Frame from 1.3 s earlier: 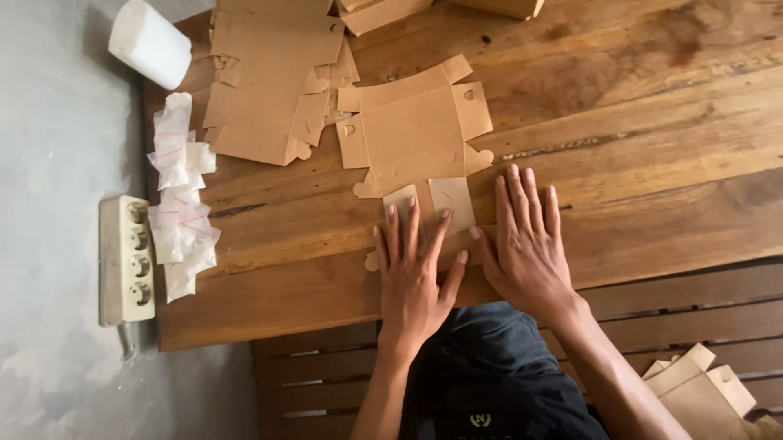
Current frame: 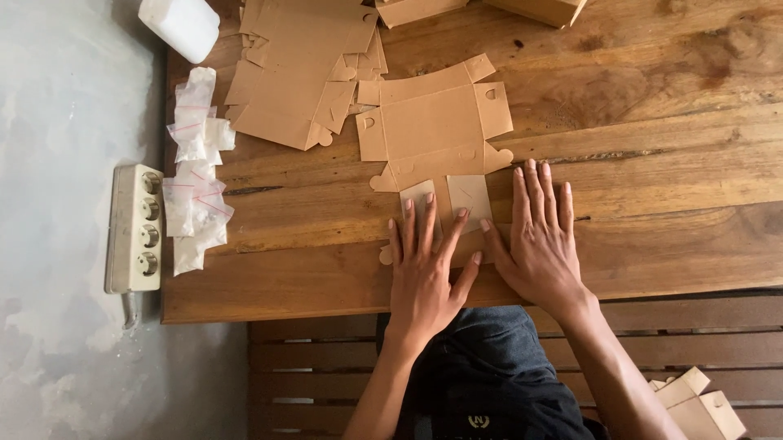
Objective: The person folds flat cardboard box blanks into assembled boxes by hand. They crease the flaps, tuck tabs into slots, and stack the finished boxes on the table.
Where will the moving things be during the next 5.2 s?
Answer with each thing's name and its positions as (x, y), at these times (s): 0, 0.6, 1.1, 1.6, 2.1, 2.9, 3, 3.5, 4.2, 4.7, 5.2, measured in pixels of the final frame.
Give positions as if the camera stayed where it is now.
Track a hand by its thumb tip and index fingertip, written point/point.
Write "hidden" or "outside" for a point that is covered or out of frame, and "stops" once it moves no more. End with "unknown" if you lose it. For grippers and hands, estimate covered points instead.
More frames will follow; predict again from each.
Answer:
flat brown cardboard box blank: (437, 165) (438, 164) (440, 163) (435, 171) (435, 169) (446, 172) (451, 181) stops
left hand: (482, 257)/(466, 213) (483, 256)/(466, 213) (483, 257)/(467, 214) (402, 237)/(389, 199) (407, 215)/(355, 187) (409, 228)/(358, 198) (413, 237)/(359, 205) (414, 216)/(358, 185) (416, 240)/(358, 207) (416, 246)/(356, 218) (410, 181)/(349, 158)
right hand: (479, 227)/(515, 172) (473, 165)/(511, 116) (482, 221)/(520, 159) (444, 245)/(412, 203) (436, 254)/(411, 200) (433, 258)/(419, 206) (432, 262)/(422, 212) (424, 260)/(420, 210) stops

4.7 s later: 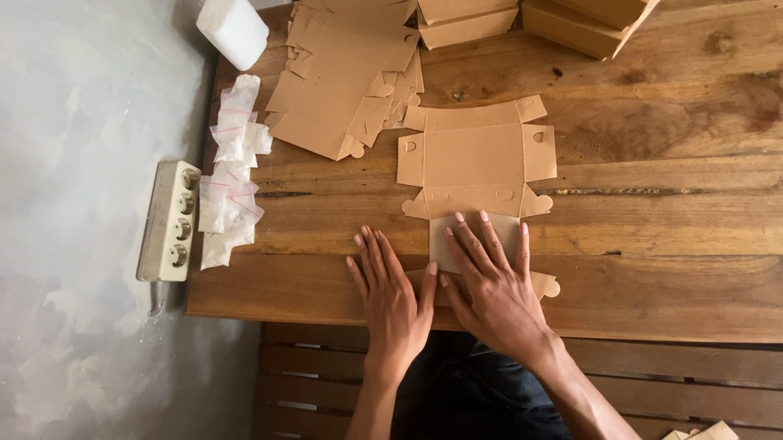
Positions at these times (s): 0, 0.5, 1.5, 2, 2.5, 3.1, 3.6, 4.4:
flat brown cardboard box blank: (476, 204) (472, 202) (474, 204) (470, 202) (472, 203) (473, 203) (472, 206) (451, 216)
left hand: (435, 265)/(378, 232) (434, 200)/(376, 172) (428, 261)/(384, 227) (431, 205)/(385, 172) (435, 265)/(384, 229) (455, 229)/(400, 185) (422, 266)/(455, 231) (365, 260)/(378, 244)
right hand: (443, 281)/(445, 230) (442, 281)/(442, 230) (443, 281)/(443, 230) (442, 280)/(440, 229) (442, 282)/(443, 231) (470, 269)/(464, 235) (556, 264)/(540, 237) (492, 329)/(489, 274)

